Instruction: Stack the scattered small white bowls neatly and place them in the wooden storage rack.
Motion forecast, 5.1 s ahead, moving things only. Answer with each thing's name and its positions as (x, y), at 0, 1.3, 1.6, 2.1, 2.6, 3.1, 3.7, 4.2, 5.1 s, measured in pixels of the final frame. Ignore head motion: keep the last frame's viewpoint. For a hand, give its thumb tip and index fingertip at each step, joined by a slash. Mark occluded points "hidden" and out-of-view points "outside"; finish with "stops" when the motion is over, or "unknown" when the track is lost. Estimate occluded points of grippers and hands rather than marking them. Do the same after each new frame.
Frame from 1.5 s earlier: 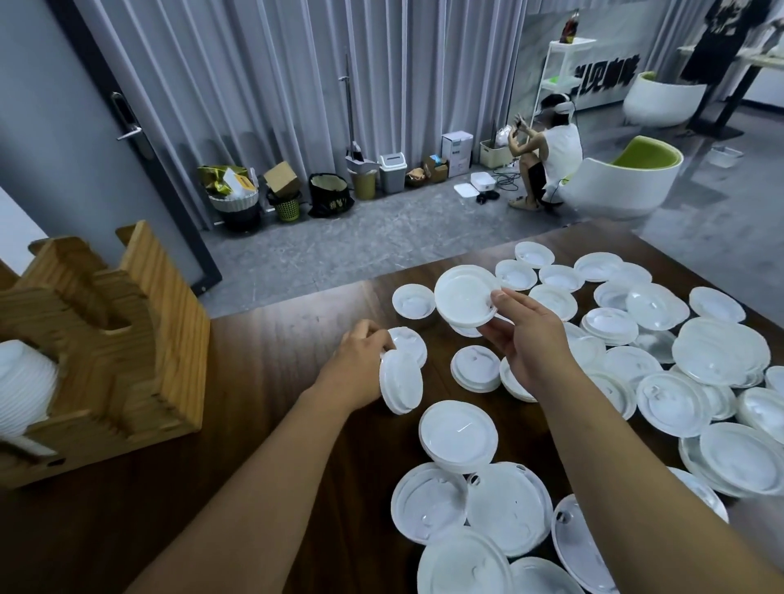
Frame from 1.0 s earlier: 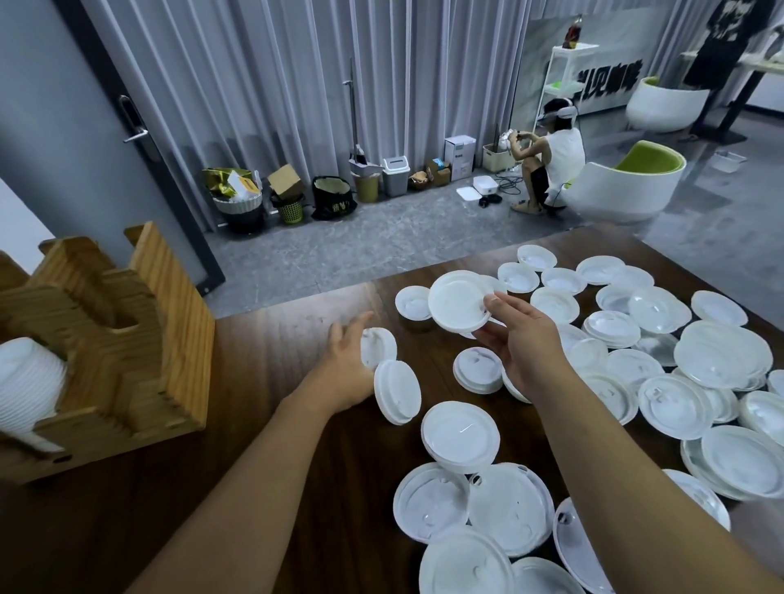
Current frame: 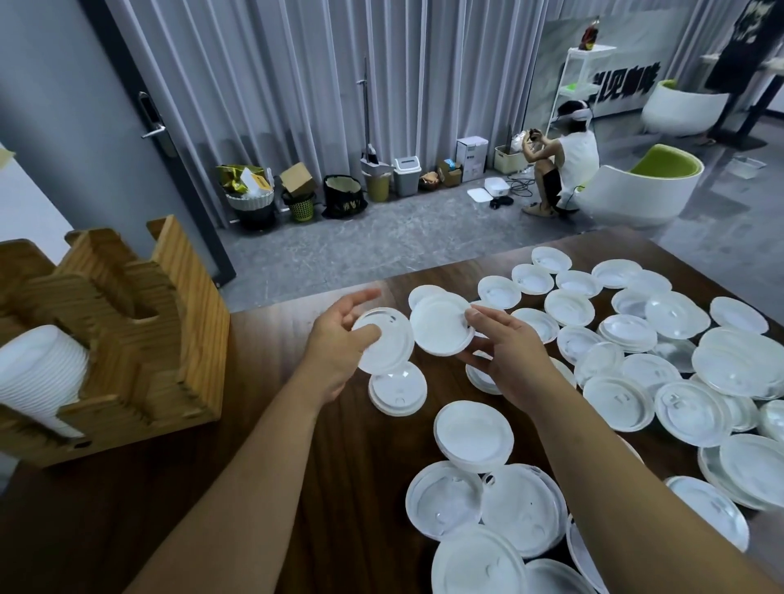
stack of white plastic lids: (442, 325) (455, 320) (455, 322) (449, 326) (450, 327) (447, 351) (436, 340) (449, 342) (492, 317)
white plastic lid: (398, 388) (405, 386) (400, 360) (369, 335) (393, 330) (419, 345) hidden hidden hidden
left hand: (379, 326)/(379, 291) (430, 385)/(401, 333) (419, 384)/(405, 341) (367, 315)/(364, 308) (391, 319)/(385, 299) (406, 332)/(427, 299) (432, 322)/(425, 309) (444, 330)/(437, 305) (412, 330)/(421, 308)
right hand: (467, 311)/(461, 307) (483, 309)/(477, 307) (483, 311)/(476, 309) (476, 311)/(469, 308) (474, 314)/(466, 311) (457, 323)/(442, 320) (465, 317)/(442, 322) (474, 304)/(458, 320) (519, 308)/(512, 308)

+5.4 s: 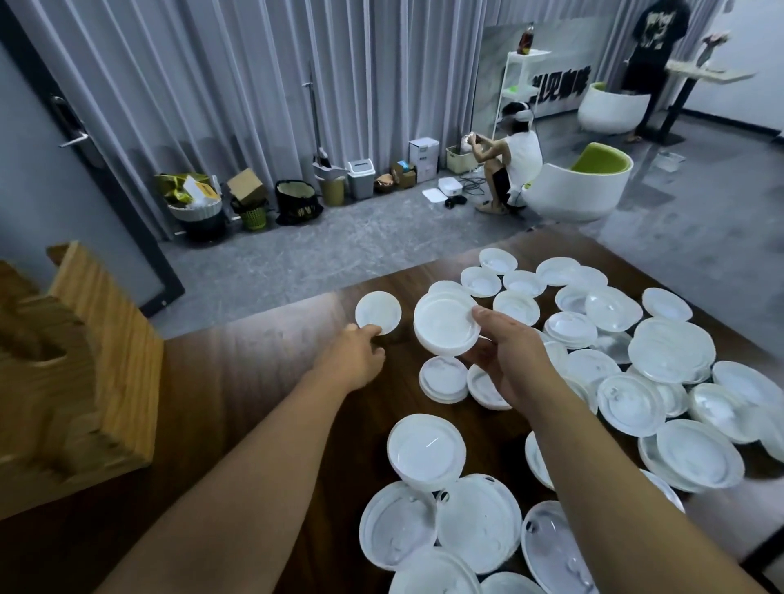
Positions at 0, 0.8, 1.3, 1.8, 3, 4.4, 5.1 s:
stack of white plastic lids: (446, 322) (426, 330) (430, 336) (399, 366) (362, 368) outside outside
small white plastic lid: (379, 312) (346, 377) stops
white plastic lid: (426, 448) (427, 449) (385, 406) (372, 352) hidden hidden hidden
left hand: (379, 346)/(379, 325) (417, 430)/(401, 417) (371, 387)/(361, 379) (352, 333)/(350, 321) (344, 349)/(334, 341) outside outside
right hand: (475, 309)/(467, 309) (451, 318)/(447, 316) (456, 321)/(450, 318) (416, 333)/(396, 334) (395, 348)/(381, 347) outside outside

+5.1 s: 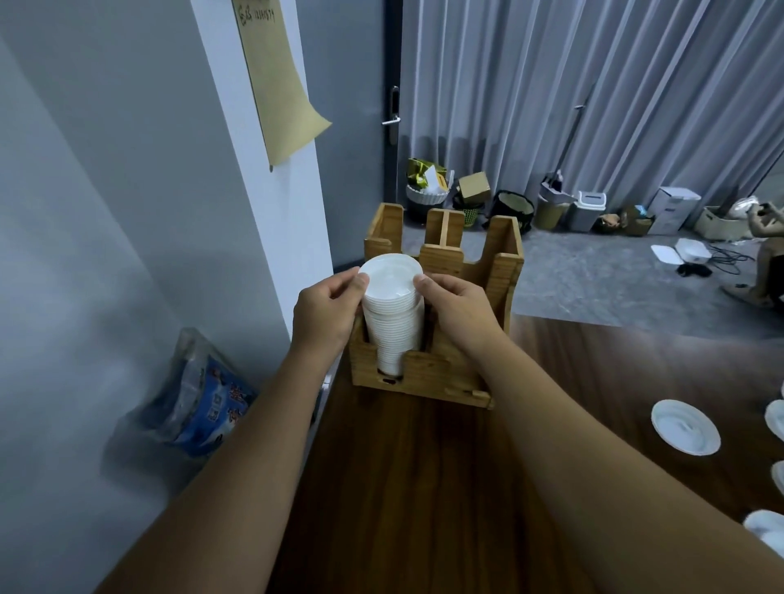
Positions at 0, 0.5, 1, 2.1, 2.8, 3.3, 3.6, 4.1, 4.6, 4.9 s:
white plastic lid: outside outside outside outside (781, 578) outside outside outside outside outside
left hand: (359, 273)/(354, 265) (368, 277)/(367, 270) (348, 267)/(352, 266) (777, 589)/(764, 561) (780, 536)/(783, 520) outside (783, 513)/(760, 486) (777, 488)/outside outside outside
right hand: (420, 275)/(419, 273) (427, 286)/(425, 286) (485, 290)/(476, 296) outside outside outside outside outside outside outside

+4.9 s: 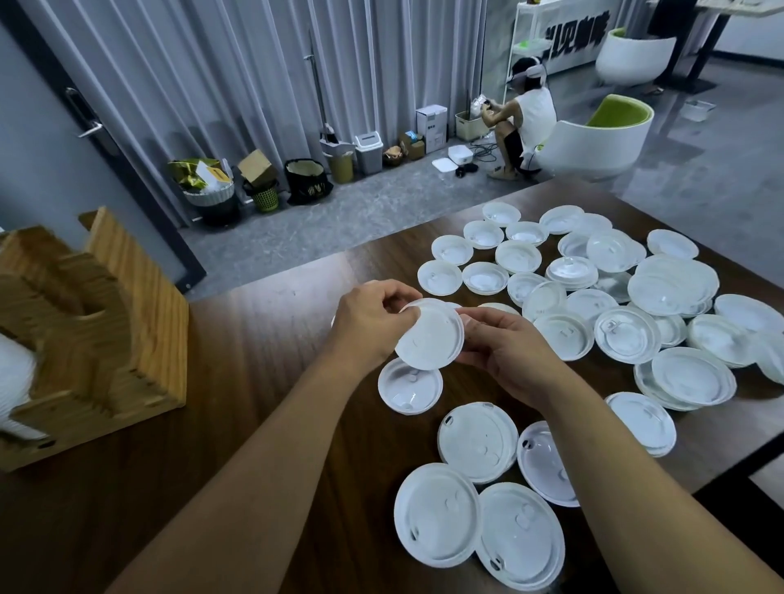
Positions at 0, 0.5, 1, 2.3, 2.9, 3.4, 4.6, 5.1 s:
white plastic lid: (410, 386) (410, 386) (410, 386) (442, 335) (452, 338) (449, 352) hidden hidden
white plastic lid: (437, 514) (437, 514) (437, 514) (437, 514) (437, 514) (437, 514) (387, 389) (375, 354)
left hand: (416, 307)/(422, 299) (423, 306)/(425, 294) (403, 301)/(414, 301) (418, 320)/(403, 323) (431, 325)/(416, 311) (430, 329)/(414, 324) (361, 394)/(362, 370) (355, 355)/(342, 374)
right hand: (458, 319)/(444, 317) (465, 313)/(452, 311) (469, 310)/(461, 303) (475, 331)/(463, 313) (483, 334)/(474, 325) (480, 342)/(470, 330) (486, 334)/(481, 324) (469, 320)/(465, 313)

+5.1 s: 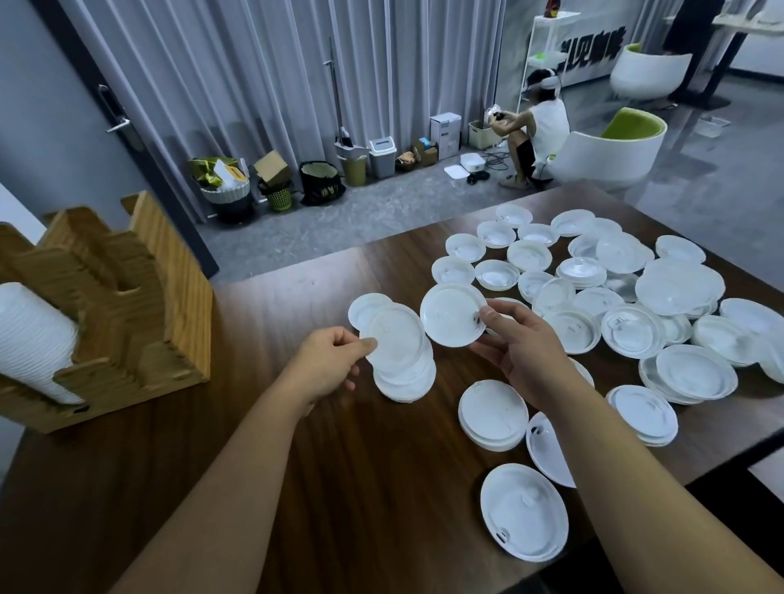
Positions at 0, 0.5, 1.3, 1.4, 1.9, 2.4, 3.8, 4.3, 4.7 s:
white plastic lid: (392, 337) (433, 313) (440, 308) (440, 305) (437, 316) hidden hidden hidden hidden
white plastic lid: (405, 364) (405, 364) (405, 364) (405, 364) (405, 364) (405, 364) (443, 302) hidden hidden
white plastic lid: (405, 385) (405, 385) (405, 385) (405, 385) (405, 385) (405, 385) (405, 385) (412, 371) (406, 326)
left hand: (372, 339)/(359, 356) (412, 327)/(395, 335) (439, 310)/(423, 287) (433, 300)/(422, 286) (444, 323)/(419, 297) (397, 290)/(393, 290) (420, 300)/(400, 296) (398, 359)/(393, 351) (388, 322)/(385, 304)
right hand: (482, 309)/(478, 303) (467, 318)/(457, 301) (469, 308)/(461, 307) (465, 312)/(461, 304) (468, 309)/(454, 300) (483, 297)/(477, 285) (474, 304)/(461, 297) (482, 300)/(474, 292) (483, 302)/(476, 293)

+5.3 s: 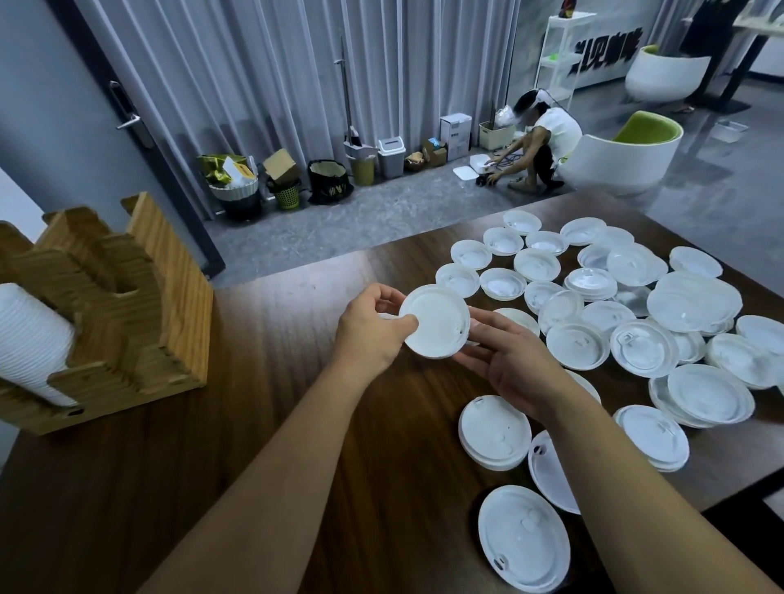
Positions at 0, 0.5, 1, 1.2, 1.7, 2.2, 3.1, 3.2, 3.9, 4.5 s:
stack of white plastic lids: hidden (437, 318) (390, 338) (339, 349) (158, 328) outside outside outside outside outside
left hand: (414, 316)/(401, 300) (420, 314)/(411, 298) (369, 331)/(370, 313) (320, 335)/(323, 321) (90, 331)/(103, 315) outside outside outside outside outside
right hand: (466, 324)/(455, 312) (473, 310)/(456, 308) (424, 316)/(408, 318) (370, 321)/(355, 315) (201, 318)/(196, 316) outside outside outside outside (15, 262)/(21, 273)

